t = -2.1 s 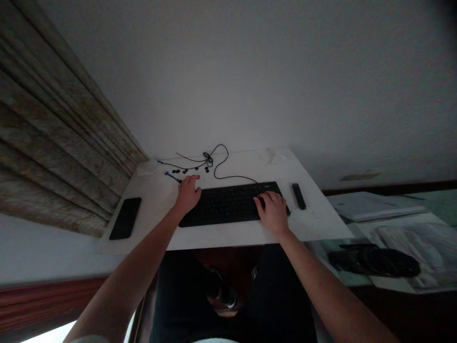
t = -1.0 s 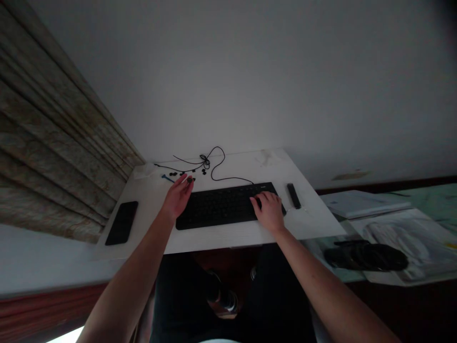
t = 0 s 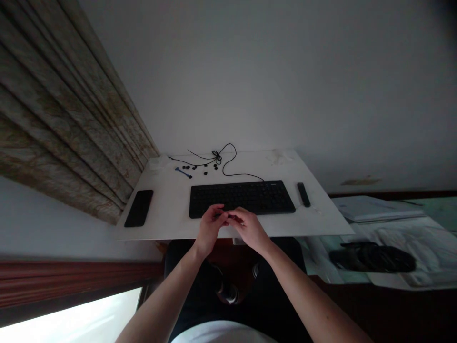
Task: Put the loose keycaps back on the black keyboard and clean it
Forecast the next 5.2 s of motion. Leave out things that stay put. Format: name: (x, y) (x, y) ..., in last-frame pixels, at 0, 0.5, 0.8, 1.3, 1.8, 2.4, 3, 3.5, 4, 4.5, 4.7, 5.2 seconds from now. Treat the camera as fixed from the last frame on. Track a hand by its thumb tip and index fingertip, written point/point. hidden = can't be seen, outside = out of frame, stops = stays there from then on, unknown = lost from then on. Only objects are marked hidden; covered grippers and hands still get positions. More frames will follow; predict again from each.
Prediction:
small black keycap: (227, 214) (265, 211) (269, 213) (284, 207) (273, 195) (271, 195) (272, 197) hidden hidden hidden hidden hidden
left hand: (228, 215)/(224, 207) (191, 203)/(192, 201) (188, 205)/(190, 203) (192, 207)/(193, 203) (196, 207)/(197, 201) (196, 207)/(196, 201) (196, 207)/(196, 201) (196, 207)/(196, 202) (200, 177)/(199, 169) (204, 173)/(207, 172) (200, 173)/(205, 172) (198, 169)/(201, 168)
right hand: (226, 219)/(222, 218) (265, 212)/(266, 212) (269, 214)/(270, 213) (284, 207)/(284, 206) (272, 197)/(272, 198) (271, 198)/(271, 198) (272, 199)/(278, 194) (290, 194)/(291, 202) (293, 191)/(292, 190) stops

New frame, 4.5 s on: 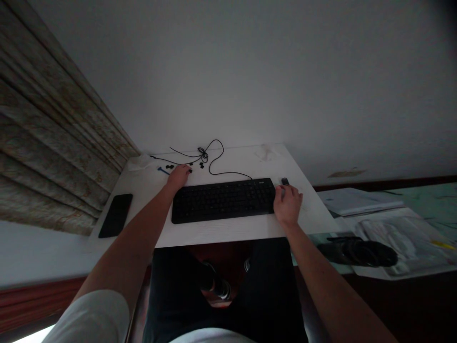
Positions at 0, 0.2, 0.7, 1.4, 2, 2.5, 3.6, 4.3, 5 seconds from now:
small black keycap: hidden hidden (177, 170) (167, 203) (167, 203) (170, 201) (183, 205) (201, 209) (200, 207)
left hand: (188, 173)/(192, 171) (184, 173)/(190, 171) (181, 170)/(184, 167) (165, 204)/(165, 201) (169, 204)/(167, 200) (170, 203)/(170, 199) (184, 208)/(184, 202) (203, 213)/(203, 208) (200, 212)/(201, 205)

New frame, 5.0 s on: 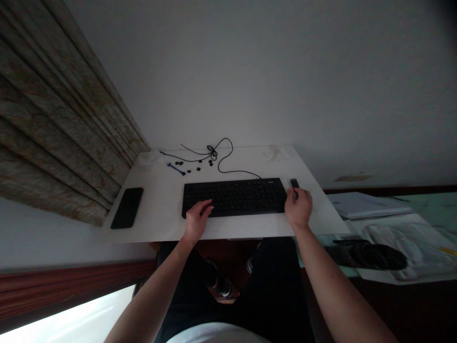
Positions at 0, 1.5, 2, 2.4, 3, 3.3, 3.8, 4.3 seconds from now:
small black keycap: (211, 203) (240, 193) (240, 181) (239, 183) (238, 183) (239, 183) hidden hidden
left hand: (212, 207)/(212, 202) (217, 210)/(220, 208) (220, 209)/(223, 202) stops
right hand: (290, 190)/(289, 190) (237, 194)/(236, 195) (240, 185)/(239, 185) (239, 186)/(239, 184) (239, 187)/(238, 184) (238, 187)/(237, 184) (257, 165)/(257, 168) (315, 184)/(310, 192)

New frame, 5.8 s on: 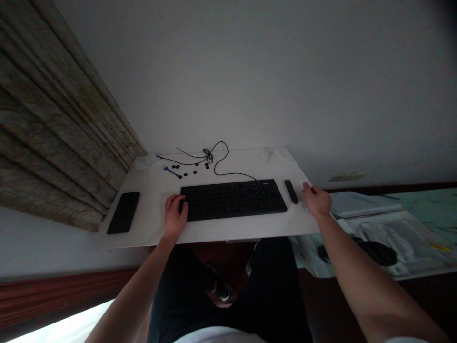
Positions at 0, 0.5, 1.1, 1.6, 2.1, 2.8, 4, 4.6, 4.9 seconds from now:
left hand: (184, 203)/(185, 198) (194, 206)/(192, 196) (193, 205)/(193, 197) (180, 201)/(185, 195) (179, 201)/(184, 197) (167, 201)/(179, 202) (192, 207)/(194, 203) (215, 205)/(213, 194) (215, 204)/(213, 194)
right hand: (304, 184)/(303, 193) (249, 201)/(248, 199) (207, 210)/(207, 199) (218, 206)/(216, 199) (266, 196)/(266, 191) (266, 196)/(265, 191) (268, 195)/(265, 191) (285, 192)/(275, 189) (281, 191)/(272, 191)

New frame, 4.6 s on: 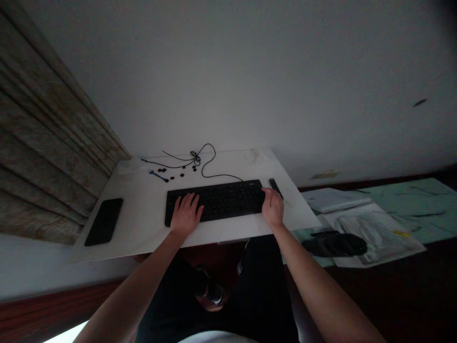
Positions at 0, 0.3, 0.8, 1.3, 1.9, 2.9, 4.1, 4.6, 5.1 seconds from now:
left hand: (202, 208)/(200, 197) (202, 207)/(200, 197) (201, 207)/(200, 196) (198, 205)/(201, 198) (191, 198)/(199, 199) (197, 209)/(202, 203) (173, 213)/(173, 207) stops
right hand: (269, 192)/(260, 190) (265, 191)/(257, 191) (261, 192)/(255, 192) (260, 192)/(255, 192) (260, 191)/(256, 192) (259, 191)/(256, 192) (260, 191)/(256, 192) (274, 193)/(267, 192) (273, 192)/(266, 193)

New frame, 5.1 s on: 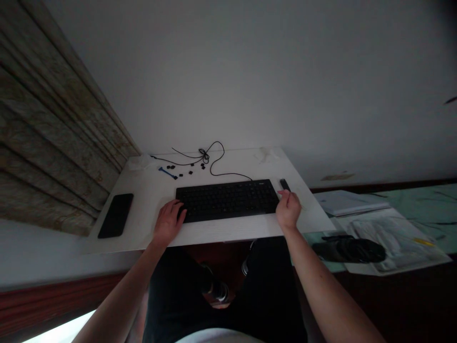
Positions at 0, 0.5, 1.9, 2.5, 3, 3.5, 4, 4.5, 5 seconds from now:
black-handled keycap puller: (286, 186) (286, 186) (243, 172) (215, 173) (209, 174) (207, 175) (209, 175) (205, 178) (206, 179)
left hand: (183, 212)/(184, 205) (183, 212)/(184, 205) (205, 206)/(203, 197) (203, 205)/(200, 196) (203, 206)/(202, 195) (204, 196)/(203, 194) stops
right hand: (286, 193)/(277, 193) (284, 192)/(276, 194) (235, 177)/(238, 176) (205, 181)/(213, 176) (203, 183)/(208, 177) (201, 187)/(203, 187) (202, 186)/(203, 189) stops

